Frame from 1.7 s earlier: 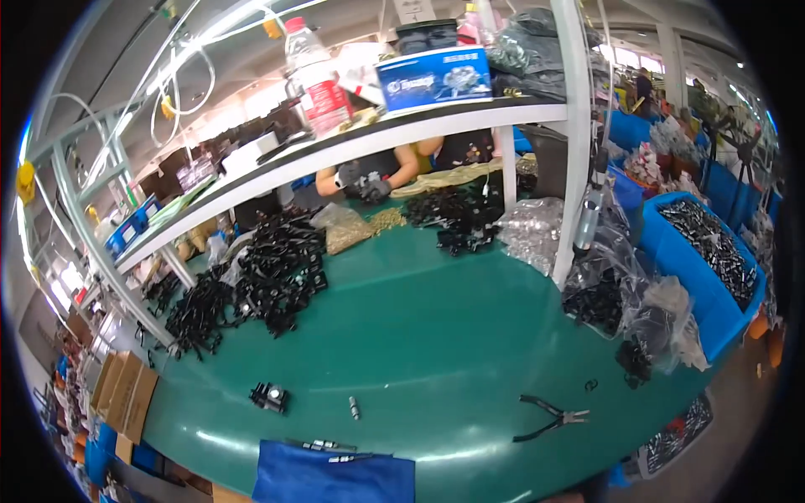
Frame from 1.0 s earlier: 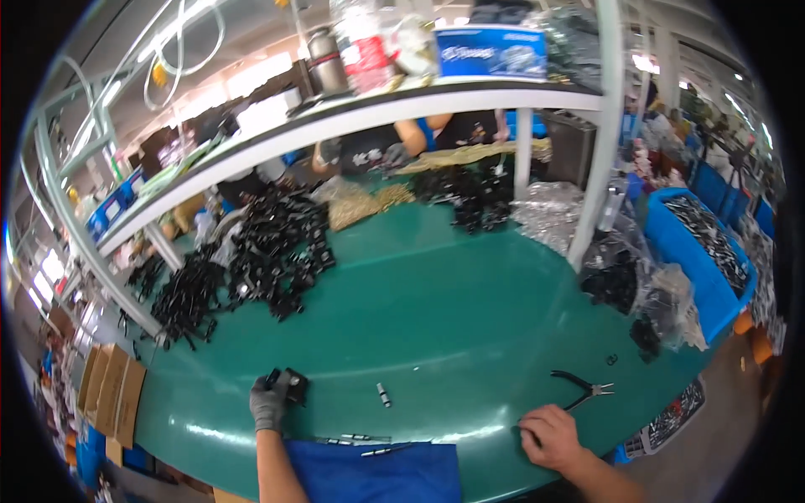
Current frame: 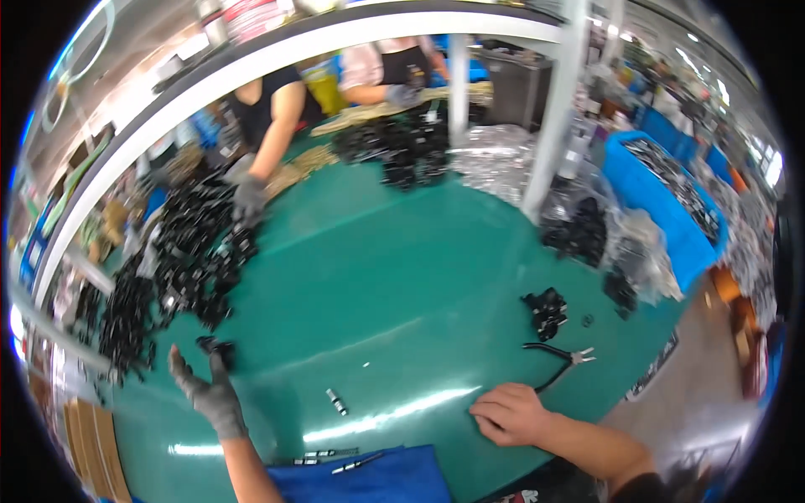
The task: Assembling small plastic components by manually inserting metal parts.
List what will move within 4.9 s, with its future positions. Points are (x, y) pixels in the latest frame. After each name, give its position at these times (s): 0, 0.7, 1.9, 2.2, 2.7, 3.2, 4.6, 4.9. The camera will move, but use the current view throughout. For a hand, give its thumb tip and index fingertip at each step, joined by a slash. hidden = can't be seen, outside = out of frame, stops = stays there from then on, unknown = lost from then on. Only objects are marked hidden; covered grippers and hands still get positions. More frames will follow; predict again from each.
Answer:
black plastic housing: (545, 312) (535, 302) (505, 351) (505, 360) (502, 374) (500, 360) (518, 383) (518, 383)
metal piston with spring: (331, 453) hidden (332, 416) (547, 317) (531, 356) (519, 341) (547, 359) (547, 359)
left hand: (214, 356)/(177, 344) (533, 333)/(545, 299) (468, 368)/(460, 340) (505, 373)/(497, 337) (507, 381)/(497, 353) (500, 368)/(493, 336) outside (533, 498)/(529, 483)
right hand: (480, 414)/(476, 410) (466, 428)/(465, 419) (369, 410)/(359, 391) (542, 328)/(541, 309) (524, 371)/(521, 350) (594, 474)/(589, 468) (547, 489)/(543, 487) (606, 419)/(605, 413)

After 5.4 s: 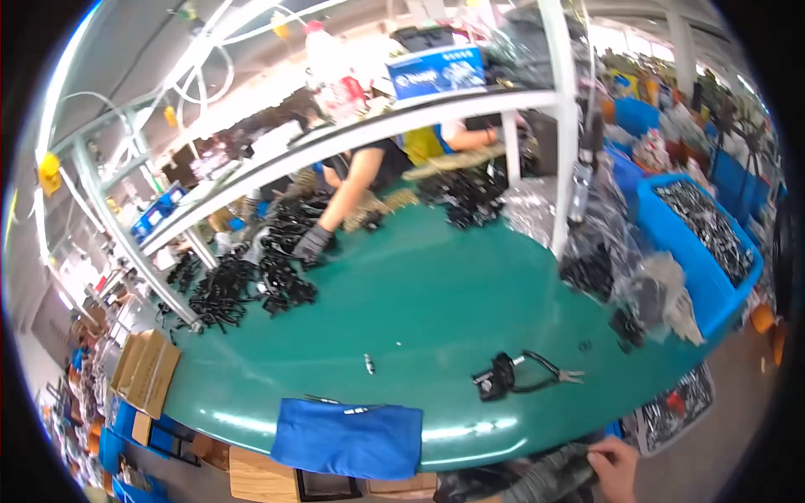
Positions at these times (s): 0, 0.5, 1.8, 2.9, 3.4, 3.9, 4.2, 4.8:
left hand: (585, 470)/(590, 453) (594, 458)/(592, 451) (616, 457)/(629, 440) (624, 464)/(627, 455) (620, 445)/(624, 432) (626, 468)/(636, 450) (614, 453)/(628, 415) (612, 470)/(627, 451)
right hand: (587, 458)/(589, 453) (600, 461)/(608, 452) (620, 455)/(622, 445) (649, 378)/(633, 366) (610, 410)/(617, 377) (620, 396)/(628, 377) (618, 385)/(609, 385) (615, 394)/(631, 374)

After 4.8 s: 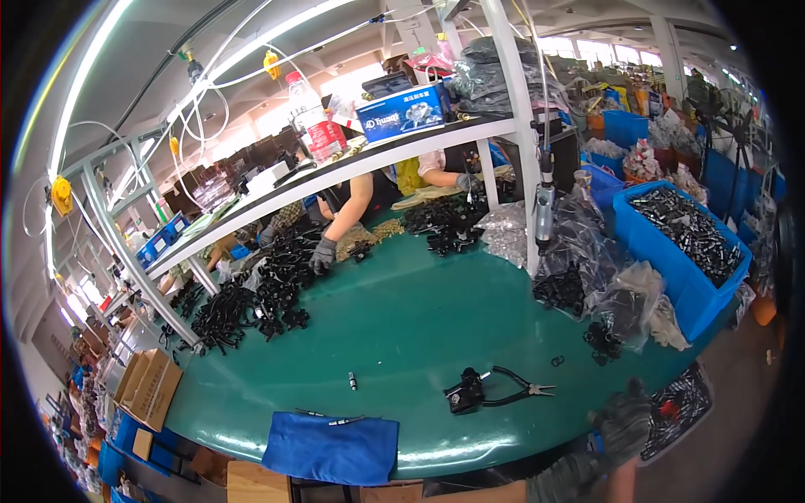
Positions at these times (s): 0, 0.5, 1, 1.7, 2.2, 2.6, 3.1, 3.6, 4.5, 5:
left hand: (593, 488)/(609, 469) (596, 499)/(615, 478) (591, 477)/(602, 456) (590, 467)/(592, 449) outside/(589, 495) (623, 466)/(635, 444) (598, 463)/(606, 446) (589, 456)/(596, 441) (476, 398)/(457, 353) (319, 330)/(299, 307)
right hand: (598, 412)/(616, 392) (580, 436)/(593, 404) (652, 418)/(641, 378) (657, 405)/(650, 388) (684, 400)/(671, 374) (629, 395)/(633, 379) (591, 396)/(600, 381) (577, 407)/(586, 391) (531, 413)/(542, 374) (504, 421)/(506, 378)

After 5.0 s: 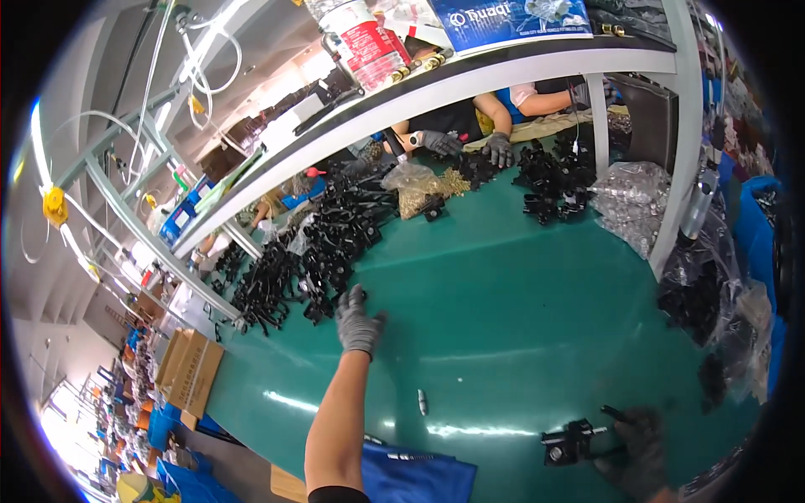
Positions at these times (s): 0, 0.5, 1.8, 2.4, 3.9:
black plastic housing: hidden (344, 298) (457, 237) stops
left hand: (382, 314)/(356, 287) (342, 291)/(339, 286) (473, 262)/(432, 243) (473, 264)/(445, 258) (363, 293)/(350, 278)
right hand: (595, 468)/(616, 424) (607, 452)/(625, 421) (609, 453)/(626, 426) stops

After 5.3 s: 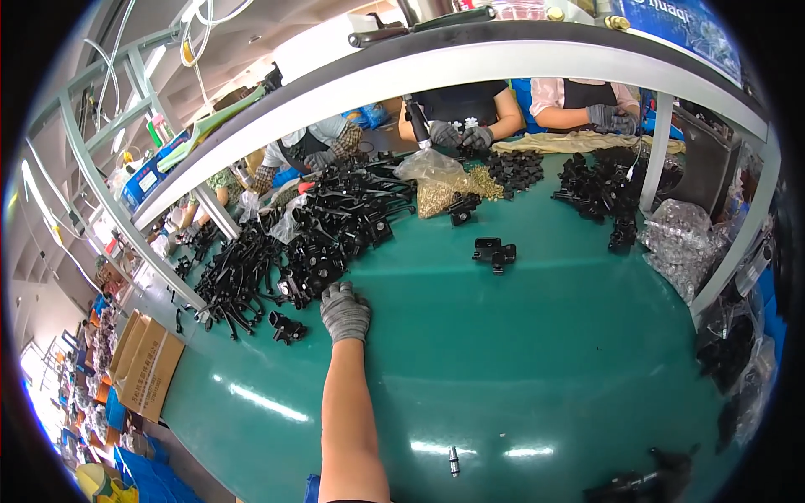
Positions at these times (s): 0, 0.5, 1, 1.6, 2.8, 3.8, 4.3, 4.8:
black plastic housing: (616, 489) (616, 489) (617, 474) (610, 494) outside outside stops
metal piston with spring: (648, 477) (648, 477) (646, 466) (631, 488) hidden hidden hidden hidden
black-handled pliers: hidden hidden (639, 465) (634, 472) hidden (718, 444) stops
left hand: (358, 299)/(348, 285) (373, 315)/(363, 306) (607, 501)/(610, 430) outside/(617, 472) outside/(637, 490) outside/(631, 481) stops
right hand: (638, 495)/(660, 468) (631, 496)/(654, 468) (622, 496)/(651, 452) (612, 498)/(650, 444) unknown

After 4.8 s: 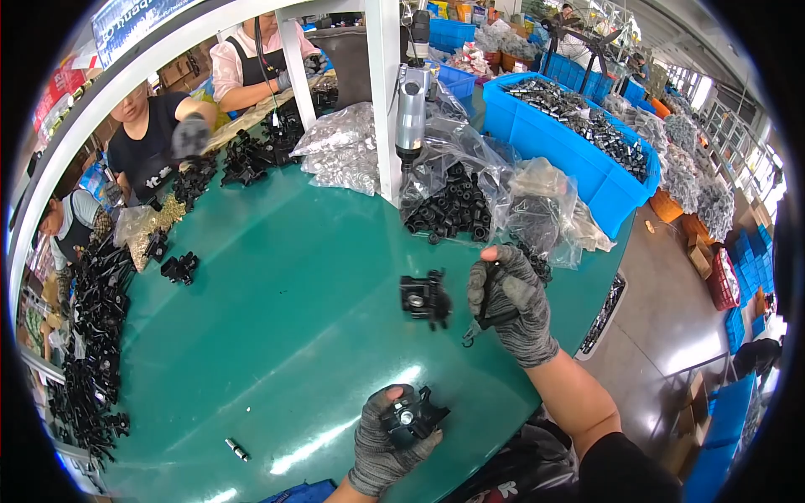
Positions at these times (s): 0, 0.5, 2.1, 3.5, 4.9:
black plastic housing: (411, 419) (416, 417) (443, 418) (424, 411) (419, 421)
black-handled pliers: (489, 306) (482, 303) (481, 431) (498, 258) (497, 341)
left hand: (441, 440)/(402, 391) (440, 438)/(405, 391) (445, 426)/(431, 395) (452, 431)/(399, 389) (449, 433)/(418, 412)
right hand: (513, 280)/(489, 254) (481, 304)/(488, 258) (555, 483)/(552, 424) (443, 251)/(443, 236) (438, 412)/(432, 396)

